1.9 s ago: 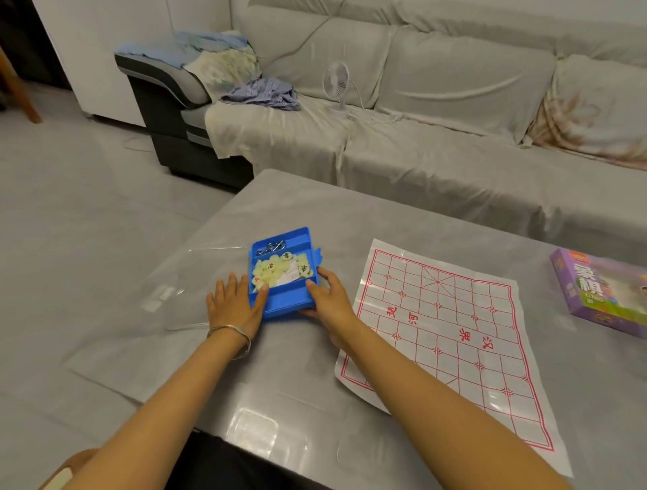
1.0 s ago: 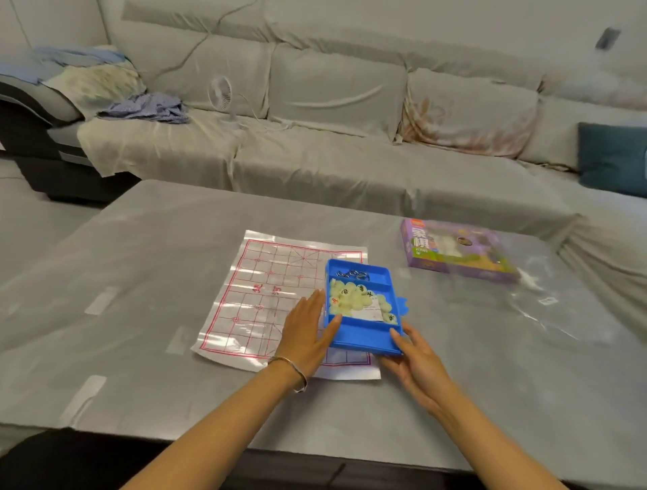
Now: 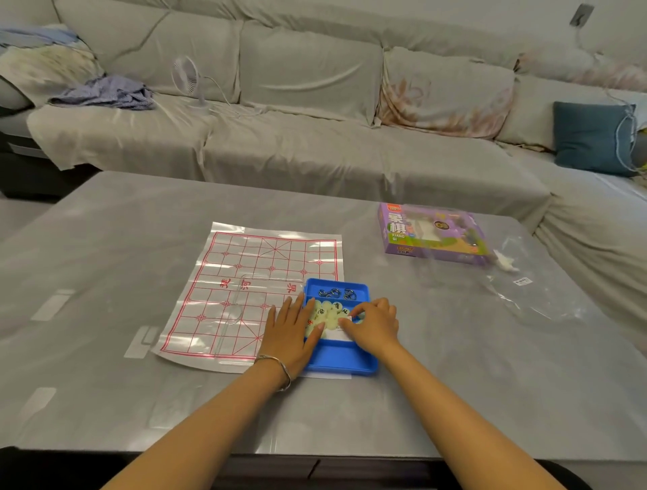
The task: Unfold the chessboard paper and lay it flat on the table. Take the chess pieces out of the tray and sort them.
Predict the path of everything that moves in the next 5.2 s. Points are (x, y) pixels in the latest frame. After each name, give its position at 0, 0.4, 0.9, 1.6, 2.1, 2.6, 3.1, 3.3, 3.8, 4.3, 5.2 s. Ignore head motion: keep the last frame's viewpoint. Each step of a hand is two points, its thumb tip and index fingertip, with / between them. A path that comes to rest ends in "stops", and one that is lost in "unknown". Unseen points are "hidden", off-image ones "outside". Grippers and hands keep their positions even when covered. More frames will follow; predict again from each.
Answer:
small white paper slip: (341, 329) (343, 321) (413, 301) (432, 292) (473, 302) stops
bunch of metal wire puzzles: (340, 294) (340, 294) (340, 294) (340, 294) (335, 293) (330, 291) (325, 289) (331, 285) (395, 292) (417, 299) (417, 299)
right hand: (339, 314)/(350, 310) (345, 308)/(350, 317) (432, 294)/(433, 286) (412, 301)/(413, 288) (323, 283)/(334, 279) (321, 292)/(324, 293) (327, 289)/(327, 291) (337, 283)/(336, 285) (399, 286)/(397, 289) (428, 298)/(425, 293) (397, 305)/(402, 283)

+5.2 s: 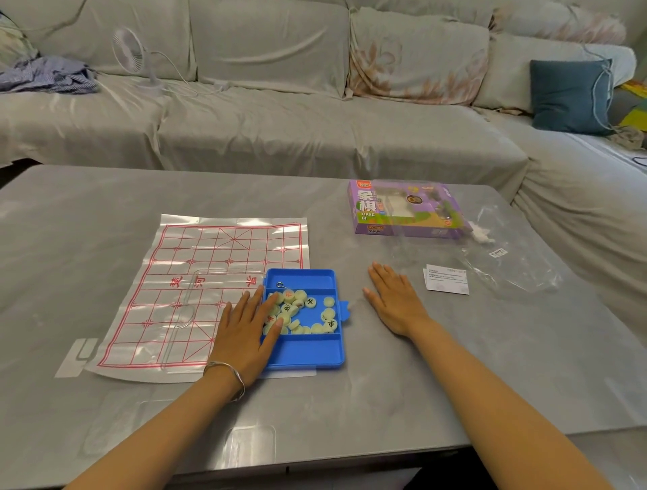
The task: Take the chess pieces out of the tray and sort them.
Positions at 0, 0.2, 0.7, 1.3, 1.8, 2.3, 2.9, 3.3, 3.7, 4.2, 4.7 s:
small metal wire puzzle piece: (280, 286) (280, 286) (322, 282) (373, 277) hidden hidden hidden hidden hidden hidden hidden
handful of pale green chess pieces: hidden hidden hidden hidden hidden hidden hidden hidden (283, 337) (282, 339) (258, 293)
left hand: (281, 323)/(272, 288) (280, 323)/(270, 285) (278, 319)/(264, 284) (273, 323)/(279, 288) (281, 321)/(272, 285) (274, 338)/(267, 298) (250, 332)/(250, 310) (245, 335)/(248, 309) (247, 336)/(249, 310) (249, 336)/(250, 310) (197, 312)/(209, 295)
right hand: (367, 289)/(372, 265) (361, 281)/(366, 259) (284, 283)/(286, 292) (370, 264)/(369, 263) (375, 286)/(374, 272) (293, 326)/(292, 292) (268, 336)/(286, 311) (270, 334)/(287, 316) (265, 336)/(285, 325) (273, 327)/(290, 338) (263, 285)/(277, 305)

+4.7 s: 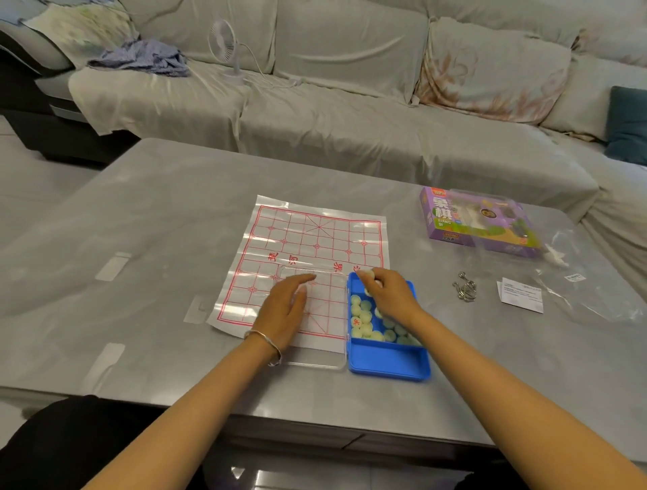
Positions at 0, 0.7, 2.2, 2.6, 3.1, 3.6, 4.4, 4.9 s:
handful of pale green chess pieces: (368, 277) (147, 255) (188, 267) (190, 275) (160, 263) (177, 272) stops
left hand: (308, 285)/(314, 273) (118, 270)/(108, 253) (183, 264)/(187, 242) (192, 272)/(197, 248) (198, 279)/(197, 250) (287, 260)/(287, 238) (380, 310)/(379, 323) (390, 311)/(376, 324)
right hand: (358, 271)/(371, 291) (144, 252)/(160, 262) (194, 258)/(191, 251) (217, 260)/(211, 247) (221, 269)/(216, 250) (350, 253)/(342, 242) (391, 312)/(390, 317) (383, 321)/(392, 331)

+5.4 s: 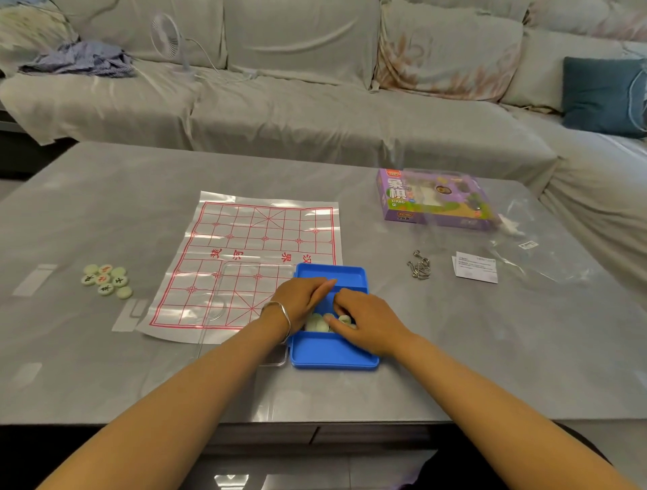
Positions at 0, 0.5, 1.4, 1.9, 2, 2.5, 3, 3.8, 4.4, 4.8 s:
handful of pale green chess pieces: (107, 279) (107, 279) (107, 279) (107, 279) (111, 276) (122, 272) (107, 281) stops
few pale green chess pieces: (344, 319) (264, 300) (133, 268) (133, 256) (133, 256) hidden hidden hidden hidden hidden
few pale green chess pieces: hidden (282, 285) (59, 287) hidden hidden hidden hidden hidden hidden hidden
pinch of pale green chess pieces: hidden hidden hidden hidden hidden hidden hidden (310, 314) (322, 316) (334, 312)
left hand: (332, 280)/(325, 301) (286, 249)/(288, 288) (73, 285)/(58, 288) (83, 270)/(79, 257) (96, 270)/(92, 247) (121, 268)/(114, 241) (307, 330)/(294, 270) (310, 349)/(297, 279) (308, 316)/(311, 296) (313, 310)/(310, 298)
right hand: (325, 314)/(343, 317) (317, 297)/(337, 312) (119, 238)/(138, 260) (132, 219)/(123, 235) (135, 224)/(130, 236) (157, 234)/(163, 221) (312, 300)/(310, 290) (298, 324)/(301, 305) (315, 321)/(310, 310) (325, 316)/(322, 306)

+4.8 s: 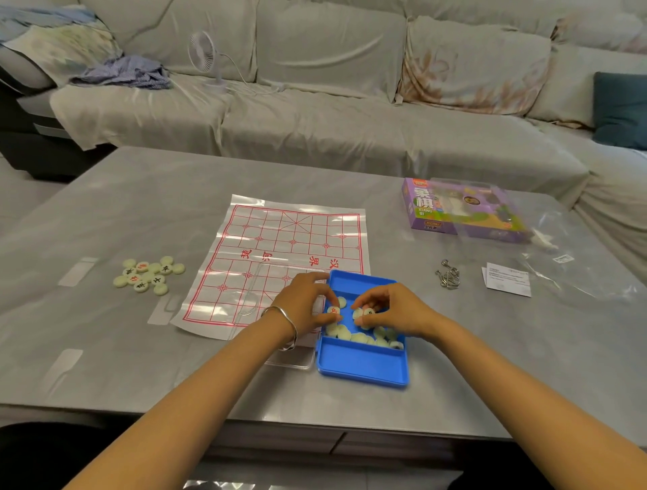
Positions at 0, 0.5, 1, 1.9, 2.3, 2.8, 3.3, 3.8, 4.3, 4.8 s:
round chess piece with red character: (334, 311) (172, 285) (110, 294) stops
pinch of pale green chess pieces: (363, 316) (235, 287) (143, 291) (166, 287) (164, 289) stops
round pale green chess piece: hidden hidden hidden hidden hidden hidden (362, 339) (367, 330) (232, 284) (117, 301)
round pale green chess piece: hidden hidden hidden hidden hidden hidden (384, 336) (381, 323) (283, 276) (179, 283)
left hand: (342, 313)/(338, 302) (178, 288)/(175, 272) (111, 297)/(112, 281) (150, 299)/(143, 285) (201, 294)/(199, 278) (357, 329)/(358, 320) (367, 339)/(362, 333) (371, 331)/(369, 326) (237, 282)/(240, 276) (130, 301)/(127, 297)
right hand: (354, 320)/(351, 310) (228, 292)/(225, 281) (129, 287)/(132, 274) (157, 293)/(158, 268) (270, 280)/(267, 270) (371, 335)/(363, 323) (382, 344)/(377, 331) (377, 329)/(375, 322) (279, 277)/(285, 270) (172, 282)/(179, 278)

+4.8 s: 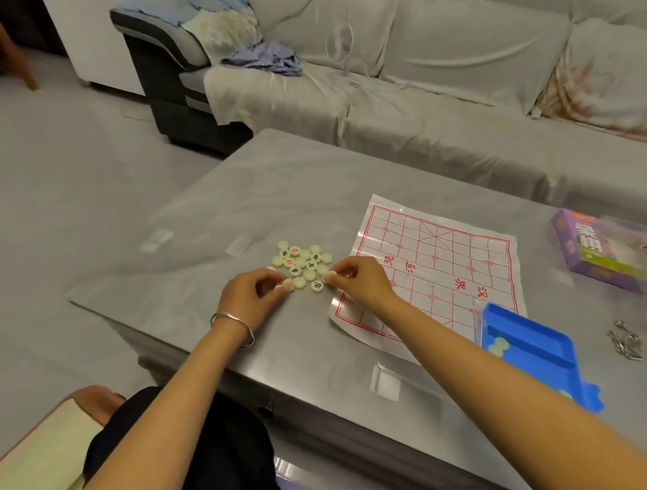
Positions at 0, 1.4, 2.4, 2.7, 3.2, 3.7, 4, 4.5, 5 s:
round pale green chess piece: (288, 285) hidden (269, 279) stops
round pale green chess piece: hidden hidden hidden hidden (507, 363) (520, 358) (451, 301) (269, 225) (288, 240)
round pale green chess piece: hidden hidden hidden hidden (533, 372) (536, 370) (490, 313) (322, 233) (306, 239)
left hand: (291, 285)/(290, 281) (338, 278)/(336, 267) (502, 371)/(491, 349) (518, 372)/(509, 352) (519, 373)/(512, 348) (528, 363)/(519, 347) (455, 307)/(449, 292) (275, 226)/(270, 224) (288, 225)/(283, 225)
right hand: (325, 275)/(328, 271) (459, 300)/(449, 296) (521, 377)/(519, 356) (522, 380)/(516, 359) (528, 370)/(519, 355) (533, 372)/(525, 356) (485, 317)/(482, 303) (321, 235)/(322, 229) (326, 224)/(319, 224)

